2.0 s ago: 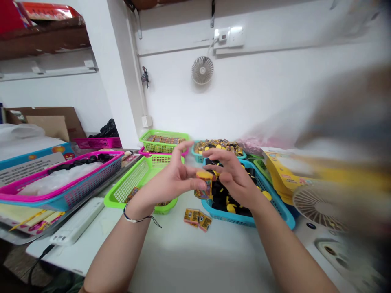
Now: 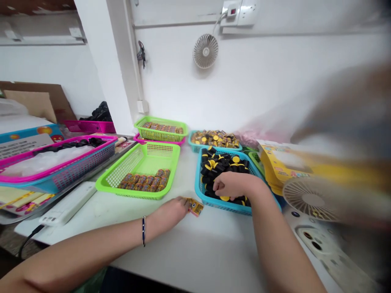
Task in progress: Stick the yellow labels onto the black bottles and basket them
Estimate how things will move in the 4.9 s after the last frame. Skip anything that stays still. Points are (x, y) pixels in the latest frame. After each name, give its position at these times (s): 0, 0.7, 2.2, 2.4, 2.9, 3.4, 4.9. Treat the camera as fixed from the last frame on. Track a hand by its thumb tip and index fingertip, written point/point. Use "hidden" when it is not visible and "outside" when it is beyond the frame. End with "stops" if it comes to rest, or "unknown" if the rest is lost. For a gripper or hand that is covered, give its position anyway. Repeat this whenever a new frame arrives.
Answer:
black bottle with yellow cap: hidden (228, 157) (214, 152) (211, 153) (197, 155) (200, 157) (198, 153)
yellow printed label sleeve: hidden (192, 174) (196, 155) (194, 158) (190, 155) (196, 158) (197, 158)
right hand: (220, 194)/(214, 192) (224, 162)/(217, 159) (221, 144)/(216, 141) (220, 146)/(216, 141) (199, 160)/(202, 145) (206, 153)/(206, 155) (199, 168)/(198, 145)

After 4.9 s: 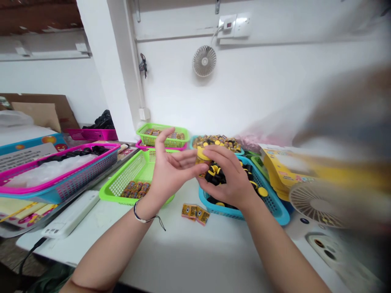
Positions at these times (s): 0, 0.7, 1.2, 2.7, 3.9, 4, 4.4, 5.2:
black bottle with yellow cap: (203, 161) (189, 183) (194, 184) (158, 161) hidden hidden hidden hidden
yellow printed label sleeve: (202, 166) (187, 193) hidden hidden hidden hidden hidden hidden
black bottle with yellow cap: hidden hidden hidden hidden (221, 184) (221, 183) (227, 150) (231, 170)
left hand: (208, 166)/(177, 133) (209, 184)/(211, 154) (217, 197)/(202, 152) (169, 164)/(163, 163) unknown
right hand: (204, 175)/(203, 154) (199, 193)/(192, 173) (196, 195)/(193, 183) (215, 188)/(210, 179) (227, 190)/(218, 180) (226, 187)/(217, 178) (229, 156)/(229, 145) (235, 177)/(236, 156)

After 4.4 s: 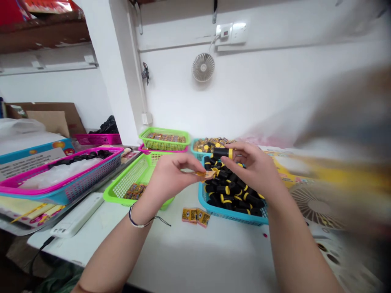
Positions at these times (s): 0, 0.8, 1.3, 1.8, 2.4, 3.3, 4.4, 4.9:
black bottle with yellow cap: (222, 153) (223, 171) (209, 185) (192, 154) (193, 173) (193, 172) hidden hidden
yellow printed label sleeve: (206, 174) (206, 179) (199, 186) (187, 158) (194, 180) hidden hidden hidden
left hand: (209, 177)/(203, 174) (204, 185)/(187, 136) (212, 199)/(186, 134) (200, 161)/(167, 127) (203, 172)/(196, 152) (207, 176)/(192, 141) (158, 181)/(157, 178) (190, 222)/(197, 218)
right hand: (224, 159)/(225, 147) (226, 177)/(227, 158) (216, 193)/(210, 175) (194, 183)/(195, 148) (193, 181)/(187, 164) (193, 184)/(186, 174) unknown

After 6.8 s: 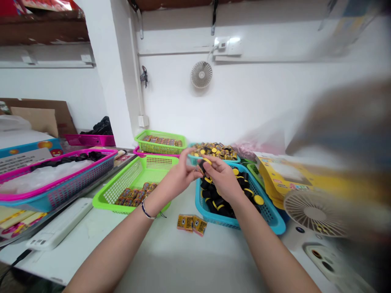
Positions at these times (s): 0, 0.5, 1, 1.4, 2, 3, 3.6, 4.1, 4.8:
black bottle with yellow cap: (204, 165) (200, 171) (198, 174) (190, 176) (188, 176) hidden hidden hidden hidden
yellow printed label sleeve: (197, 168) (193, 173) (197, 180) (191, 184) hidden hidden hidden hidden hidden
black bottle with yellow cap: hidden hidden hidden hidden hidden hidden hidden (224, 190) (220, 155)
left hand: (201, 173)/(195, 151) (203, 177)/(193, 148) (208, 181)/(189, 146) (203, 175)/(196, 168) (200, 188)/(203, 161) (150, 181)/(149, 178) (189, 225)/(192, 229) unknown
right hand: (205, 162)/(202, 156) (201, 171)/(199, 159) (205, 178)/(197, 170) (197, 183)/(192, 167) (195, 185)/(188, 176) (220, 213)/(210, 197) (213, 202)/(214, 196) (224, 197)/(218, 186) (221, 155)/(223, 146)

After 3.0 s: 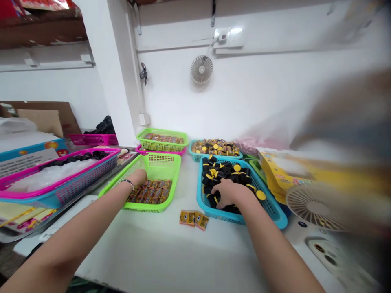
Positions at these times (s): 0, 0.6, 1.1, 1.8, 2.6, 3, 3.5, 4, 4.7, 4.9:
black bottle with yellow cap: hidden hidden (226, 186) (220, 151) (209, 161) (204, 169) (204, 168) (201, 159) (192, 171) (190, 177)
left hand: (153, 178)/(152, 175) (192, 220)/(195, 224) unknown
right hand: (222, 208)/(213, 193) (215, 197)/(216, 192) (226, 193)/(220, 182) (221, 151)/(223, 142) (210, 164)/(209, 154) (207, 159)/(210, 161) (208, 172)/(210, 164) (209, 161)/(208, 155) (195, 183)/(188, 170) (197, 186)/(189, 172)

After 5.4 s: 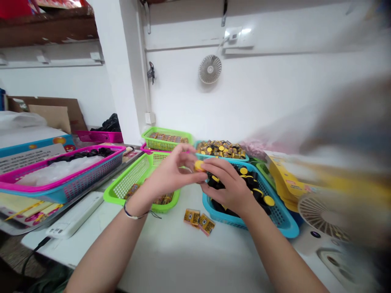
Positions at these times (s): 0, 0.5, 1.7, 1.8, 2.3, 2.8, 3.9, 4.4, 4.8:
black bottle with yellow cap: hidden hidden (227, 191) (227, 191) (229, 189) (230, 189) (222, 158) (216, 168) (211, 167)
yellow printed label sleeve: hidden hidden hidden hidden hidden (196, 220) (212, 165) (206, 170) (203, 169)
left hand: (208, 177)/(197, 157) (152, 175)/(151, 172) (190, 223)/(192, 230) (191, 222)/(190, 230) (196, 205)/(192, 208) (195, 220)/(194, 225) (212, 169)/(200, 138) (213, 177)/(203, 141) (211, 176)/(210, 149)
right hand: (205, 181)/(200, 165) (230, 213)/(218, 200) (228, 201)/(222, 191) (228, 201)/(223, 191) (229, 198)/(224, 188) (228, 196)/(225, 187) (223, 159)/(218, 148) (217, 173)/(213, 159) (210, 170)/(216, 168)

